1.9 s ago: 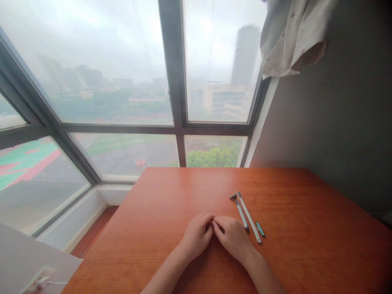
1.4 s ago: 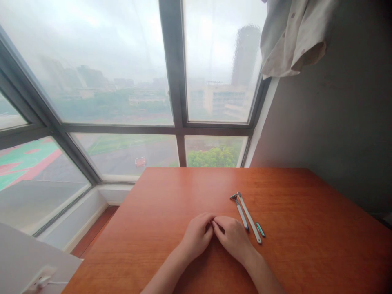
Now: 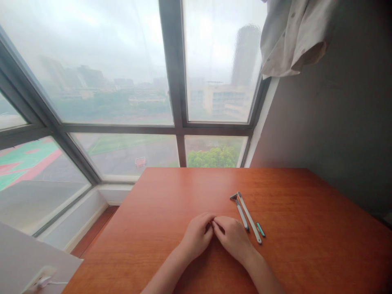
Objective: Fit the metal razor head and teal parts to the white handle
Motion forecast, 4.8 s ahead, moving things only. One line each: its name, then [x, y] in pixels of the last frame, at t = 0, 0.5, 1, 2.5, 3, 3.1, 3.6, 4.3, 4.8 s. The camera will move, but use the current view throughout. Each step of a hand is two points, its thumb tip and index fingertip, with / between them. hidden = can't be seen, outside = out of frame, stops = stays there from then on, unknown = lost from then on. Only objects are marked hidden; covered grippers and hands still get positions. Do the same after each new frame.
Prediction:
metal and grey razor handle: [242, 214] [242, 214] [242, 214] [214, 205] [211, 213] stops
white toothbrush: [250, 218] [250, 218] [250, 218] [218, 210] [215, 215] stops
teal razor cartridge: [261, 229] [261, 229] [261, 229] hidden [221, 225] [220, 225] [224, 221] stops
teal razor cartridge: [234, 197] [234, 197] [234, 197] [212, 195] [207, 195] stops
left hand: [211, 228]/[222, 222] [212, 228]/[221, 223] [212, 228]/[222, 223] [207, 220]/[214, 217] [205, 218]/[209, 215] stops
right hand: [216, 223]/[215, 232] [216, 223]/[216, 231] [216, 223]/[216, 232] [217, 218]/[210, 203] [228, 229]/[217, 212] [228, 233]/[216, 215] [228, 226]/[218, 217] [231, 207]/[227, 208] [231, 207]/[226, 208]

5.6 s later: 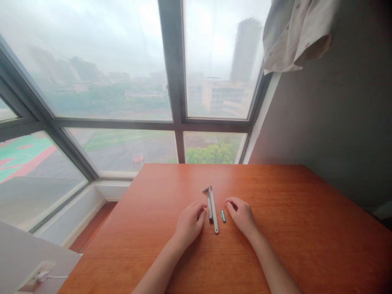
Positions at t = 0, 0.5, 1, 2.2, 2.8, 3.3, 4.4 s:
metal and grey razor handle: [209, 208] [209, 208] [209, 200] [207, 211] [209, 217] [209, 218] [208, 215]
teal razor cartridge: [206, 190] [206, 190] [206, 190] [217, 199] [221, 204] [220, 205] [219, 206]
left hand: [204, 212]/[208, 210] [204, 213]/[209, 209] [212, 203]/[208, 204] [211, 213]/[208, 216] [211, 208]/[218, 218] [212, 208]/[217, 219] [209, 204]/[214, 221]
right hand: [230, 203]/[225, 204] [229, 203]/[224, 204] [230, 203]/[224, 204] [224, 204]/[219, 205] [225, 207]/[222, 208] [224, 205]/[222, 209] [220, 214]/[216, 202]

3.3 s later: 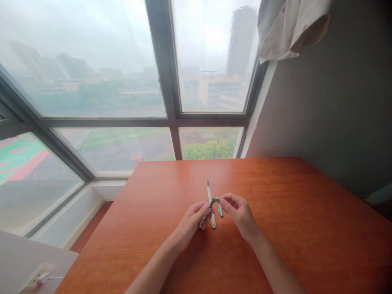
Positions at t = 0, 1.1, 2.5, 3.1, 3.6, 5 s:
metal and grey razor handle: [206, 214] [204, 211] [205, 211] [199, 209] [196, 205] [196, 206]
left hand: [208, 204]/[214, 214] [205, 201]/[211, 216] [208, 203]/[206, 222] [203, 199]/[204, 208] [199, 196]/[203, 203] [200, 196]/[203, 203]
right hand: [221, 200]/[219, 205] [217, 209]/[213, 197] [217, 213]/[213, 198] [217, 206]/[216, 195] [223, 201]/[219, 192] [213, 201]/[215, 204]

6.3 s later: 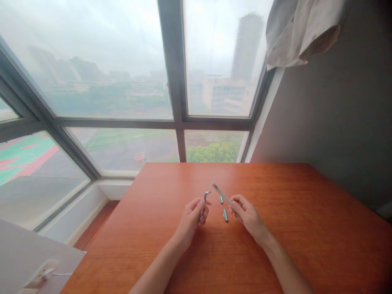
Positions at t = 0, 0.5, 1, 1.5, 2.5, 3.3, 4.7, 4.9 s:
right hand: [233, 201]/[229, 205] [230, 204]/[222, 200] [230, 203]/[224, 200] [231, 203]/[224, 200] [233, 203]/[225, 198] [233, 202]/[226, 197] stops

